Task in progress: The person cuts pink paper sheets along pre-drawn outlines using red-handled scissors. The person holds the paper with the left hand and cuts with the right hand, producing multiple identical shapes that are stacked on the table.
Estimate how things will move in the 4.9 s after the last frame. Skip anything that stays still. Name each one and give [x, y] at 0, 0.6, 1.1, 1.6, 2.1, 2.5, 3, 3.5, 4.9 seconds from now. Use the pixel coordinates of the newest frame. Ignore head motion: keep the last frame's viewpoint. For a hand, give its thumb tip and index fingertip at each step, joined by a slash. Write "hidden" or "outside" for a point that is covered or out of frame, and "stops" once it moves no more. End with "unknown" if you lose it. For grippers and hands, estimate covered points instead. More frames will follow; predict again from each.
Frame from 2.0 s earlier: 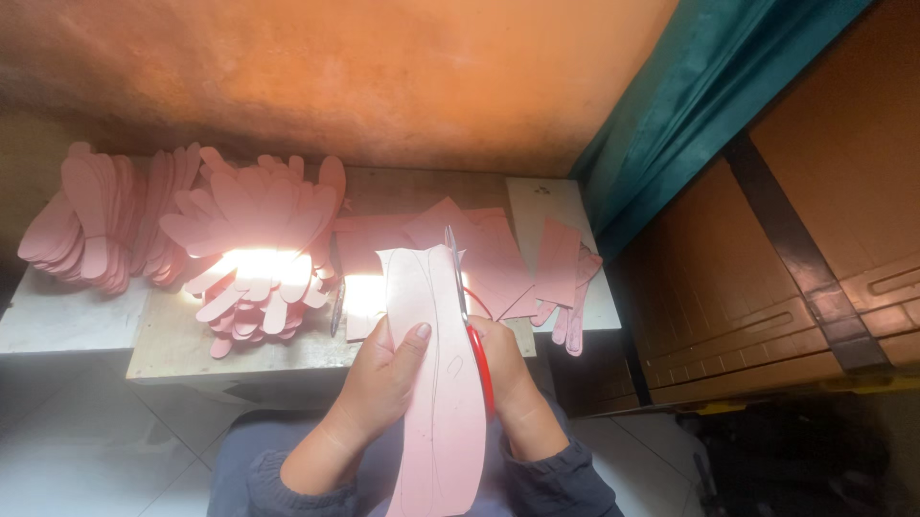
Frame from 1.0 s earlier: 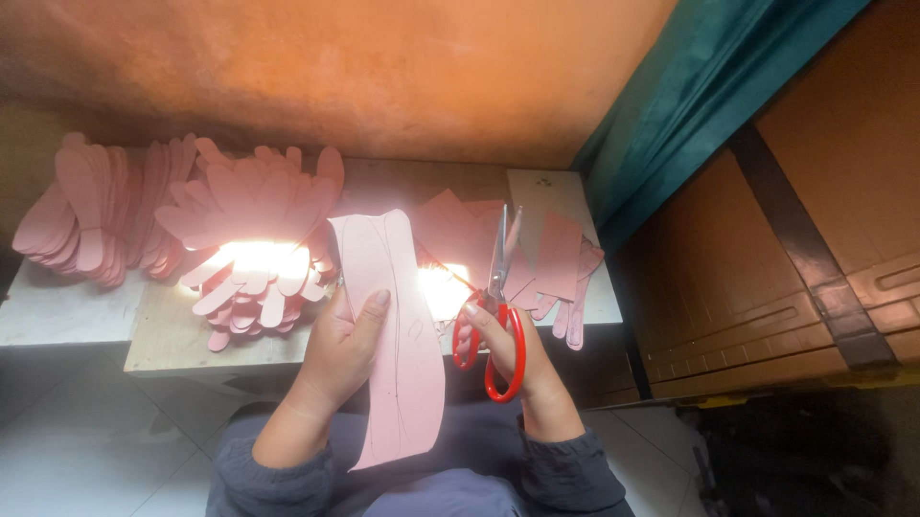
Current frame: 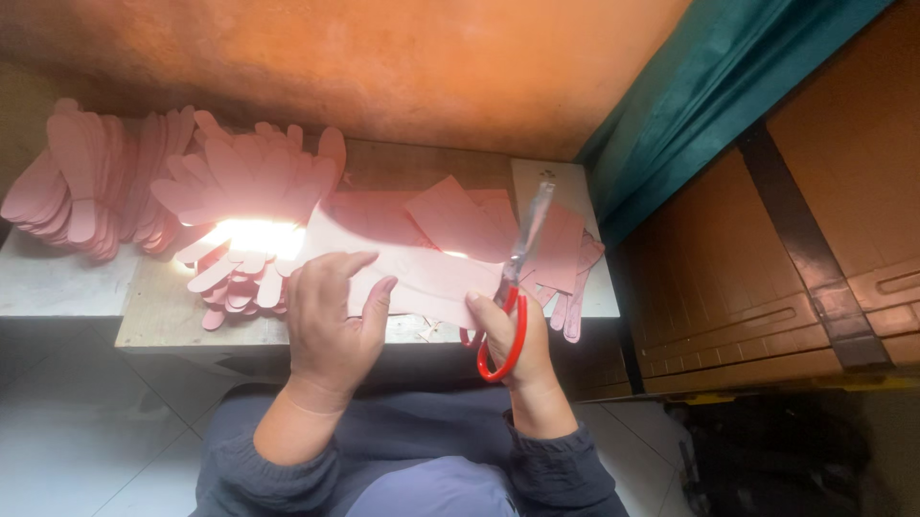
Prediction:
red-handled scissors: [510, 287] [477, 292] [427, 322] [433, 321] [435, 321] [439, 319] [448, 319] [452, 335] [446, 338]
pink paper with drawn outline: [405, 273] [290, 221] [281, 245] [287, 267] [286, 260] [293, 234] [308, 227] [311, 214] [404, 174]
left hand: [387, 284]/[367, 257] [378, 265]/[401, 263] [387, 267]/[397, 261] [394, 272]/[406, 260] [391, 267]/[406, 261] [391, 266]/[411, 266] [405, 270]/[427, 274] [399, 276]/[416, 281] [418, 285]/[426, 264]
right hand: [471, 291]/[472, 290] [441, 314]/[440, 318] [404, 346]/[398, 321] [415, 336]/[412, 342] [422, 337]/[422, 345] [422, 341]/[421, 345] [434, 343]/[431, 345] [443, 353]/[445, 351] [436, 357]/[439, 356]

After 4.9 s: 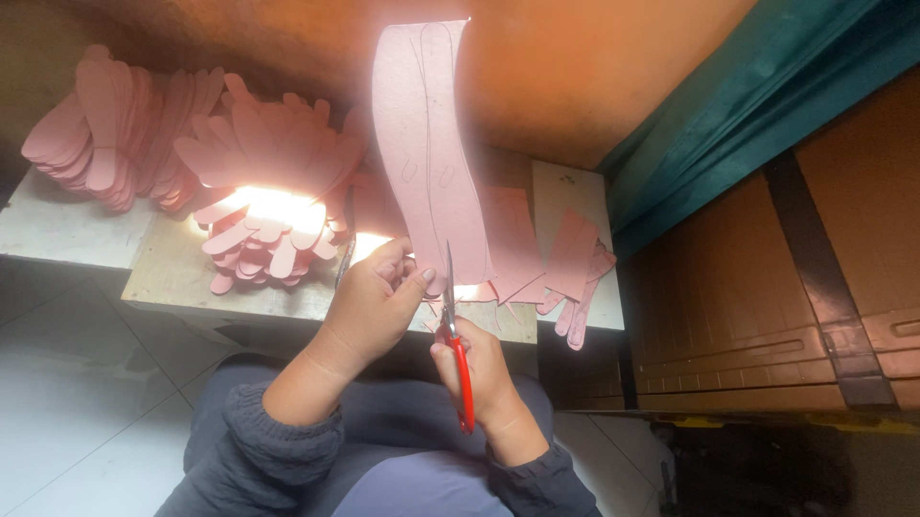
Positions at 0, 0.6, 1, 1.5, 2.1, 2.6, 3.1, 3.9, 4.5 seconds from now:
pink paper with drawn outline: [428, 161] [424, 166] [449, 180] [441, 184] [403, 181] [408, 195] [390, 189] [422, 214] [415, 214]
left hand: [428, 274]/[439, 254] [425, 274]/[435, 246] [431, 289]/[441, 268] [433, 285]/[446, 260] [397, 239]/[411, 251] [402, 248]/[415, 259] [389, 244]/[398, 250] [411, 265]/[418, 278] [407, 260]/[416, 278]
right hand: [436, 348]/[439, 347] [440, 347]/[443, 356] [442, 347]/[441, 356] [444, 345]/[445, 358] [444, 353]/[447, 360] [433, 365]/[435, 374] [428, 364]/[419, 370] [428, 357]/[425, 367] [428, 352]/[428, 368]

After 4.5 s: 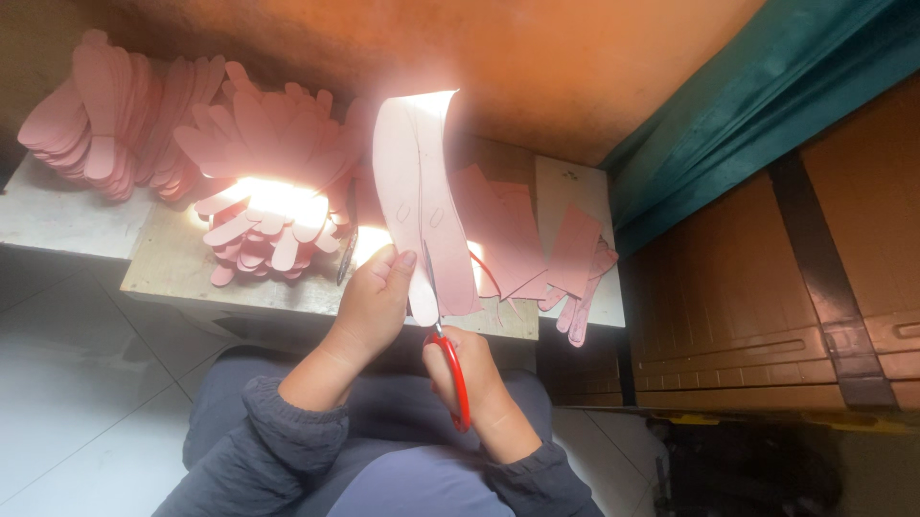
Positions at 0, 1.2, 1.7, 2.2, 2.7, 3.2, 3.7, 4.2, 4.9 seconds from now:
red-handled scissors: [440, 335] [451, 355] [464, 362] [466, 357] [484, 374] [486, 376] [443, 348] [455, 341] [414, 351]
pink paper with drawn outline: [418, 208] [420, 219] [422, 224] [409, 222] [427, 239] [422, 239] [378, 209] [365, 230] [378, 248]
left hand: [410, 255]/[418, 272] [413, 258]/[433, 253] [422, 263]/[440, 255] [408, 254]/[424, 256] [423, 265]/[435, 266] [419, 264]/[427, 266] [371, 231]/[386, 228] [336, 229]/[347, 229] [361, 250]/[362, 246]
right hand: [429, 347]/[429, 363] [428, 352]/[436, 377] [438, 352]/[438, 359] [444, 351]/[457, 368] [439, 364]/[438, 354] [444, 347]/[450, 299] [426, 364]/[432, 372] [458, 371]/[444, 384] [414, 388]/[409, 412]

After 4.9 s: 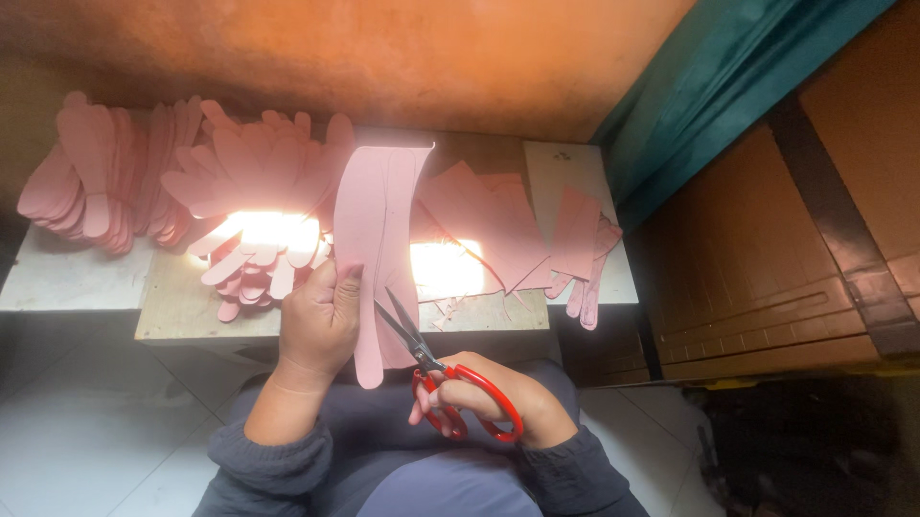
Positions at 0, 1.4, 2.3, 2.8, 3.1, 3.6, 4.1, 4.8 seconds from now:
red-handled scissors: [425, 359] [490, 412] [503, 430] [506, 434] [497, 436] [508, 445] [514, 436] hidden
pink paper with drawn outline: [375, 261] [403, 261] [398, 280] [406, 284] [408, 286] [409, 305] [415, 305] [427, 315]
left hand: [358, 266]/[360, 262] [402, 288]/[423, 304] [385, 281]/[408, 269] [394, 283]/[415, 280] [394, 282]/[412, 285] [383, 281]/[400, 256] [384, 272]/[404, 255] [379, 243]/[380, 247]
right hand: [430, 395]/[429, 419] [431, 360]/[426, 362] [434, 379]/[439, 382] [447, 374]/[454, 382] [444, 368]/[457, 379] [437, 381]/[445, 387] [452, 368]/[459, 381] [446, 372]/[462, 376]

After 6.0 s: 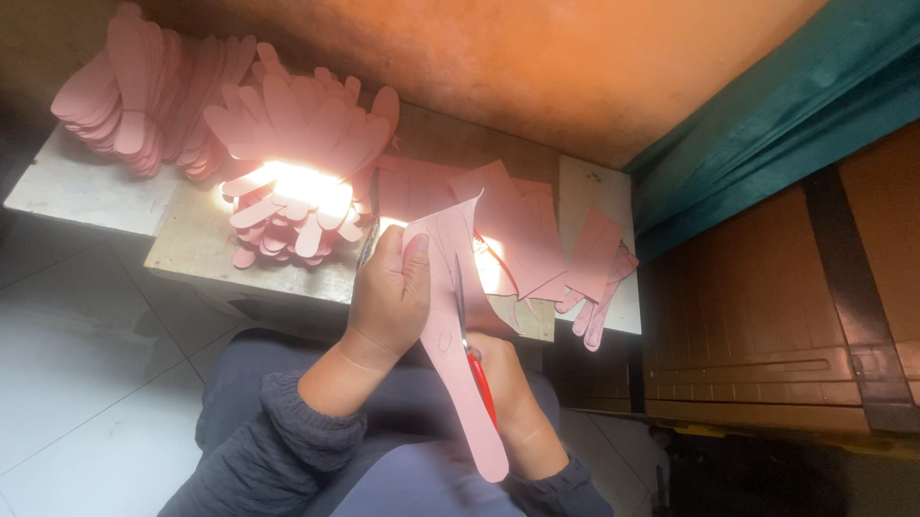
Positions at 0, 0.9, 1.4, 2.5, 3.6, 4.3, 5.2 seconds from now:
red-handled scissors: [471, 355] [476, 350] [476, 341] [478, 333] [480, 321] [488, 317] [487, 291]
pink paper with drawn outline: [447, 330] [455, 341] [449, 349] [448, 361] [418, 370] [401, 364] [366, 274]
pink paper offcut: hidden hidden hidden [492, 261] [488, 278] [491, 278] [468, 273]
left hand: [421, 243]/[421, 235] [435, 255]/[432, 259] [449, 261]/[443, 259] [455, 269]/[455, 273] [453, 280]/[464, 290] [453, 273]/[460, 286] [452, 250]/[467, 237]
right hand: [442, 358]/[457, 372] [449, 359]/[452, 364] [453, 349]/[463, 356] [457, 339]/[453, 348] [468, 335]/[479, 349] [476, 328]/[486, 341] [465, 301]/[467, 300]

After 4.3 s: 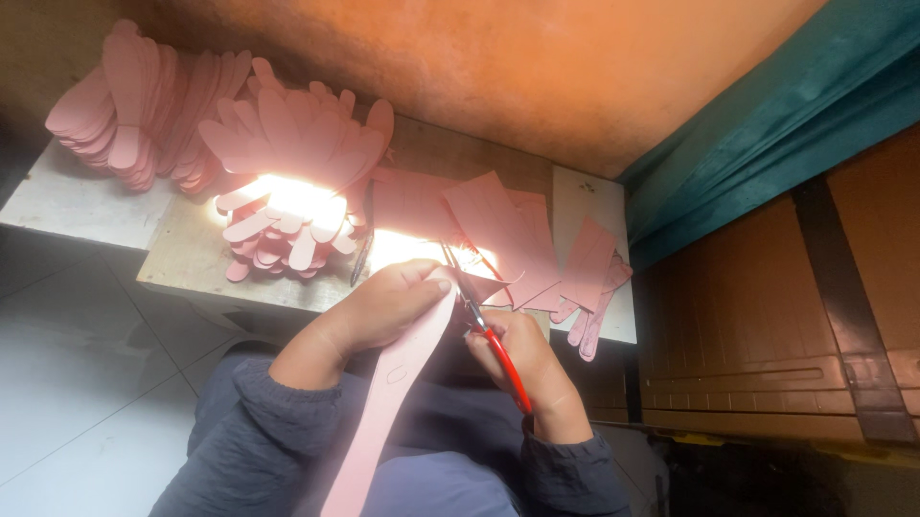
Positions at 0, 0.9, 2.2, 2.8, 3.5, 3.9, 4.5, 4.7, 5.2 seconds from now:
red-handled scissors: [483, 327] [482, 302] [471, 308] [477, 315] [476, 320] [478, 325] [514, 309] [520, 308] [505, 326]
pink paper with drawn outline: [395, 376] [360, 286] [329, 267] [328, 280] [322, 272] [318, 264] [391, 260] [406, 265] [400, 287]
pink paper offcut: [486, 289] [462, 285] [443, 199] stops
left hand: [448, 285]/[455, 297] [446, 262]/[461, 248] [424, 247]/[436, 239] [437, 267]/[452, 261] [431, 268]/[444, 263] [430, 268]/[440, 261] [462, 316]/[474, 306] [465, 324]/[478, 316] [406, 267]/[419, 262]
right hand: [471, 339]/[481, 352] [459, 312]/[462, 311] [455, 328]/[452, 330] [456, 336]/[452, 329] [463, 335]/[468, 347] [464, 341]/[471, 353] [492, 317]/[477, 317] [503, 327]/[484, 301] [480, 338]/[476, 334]

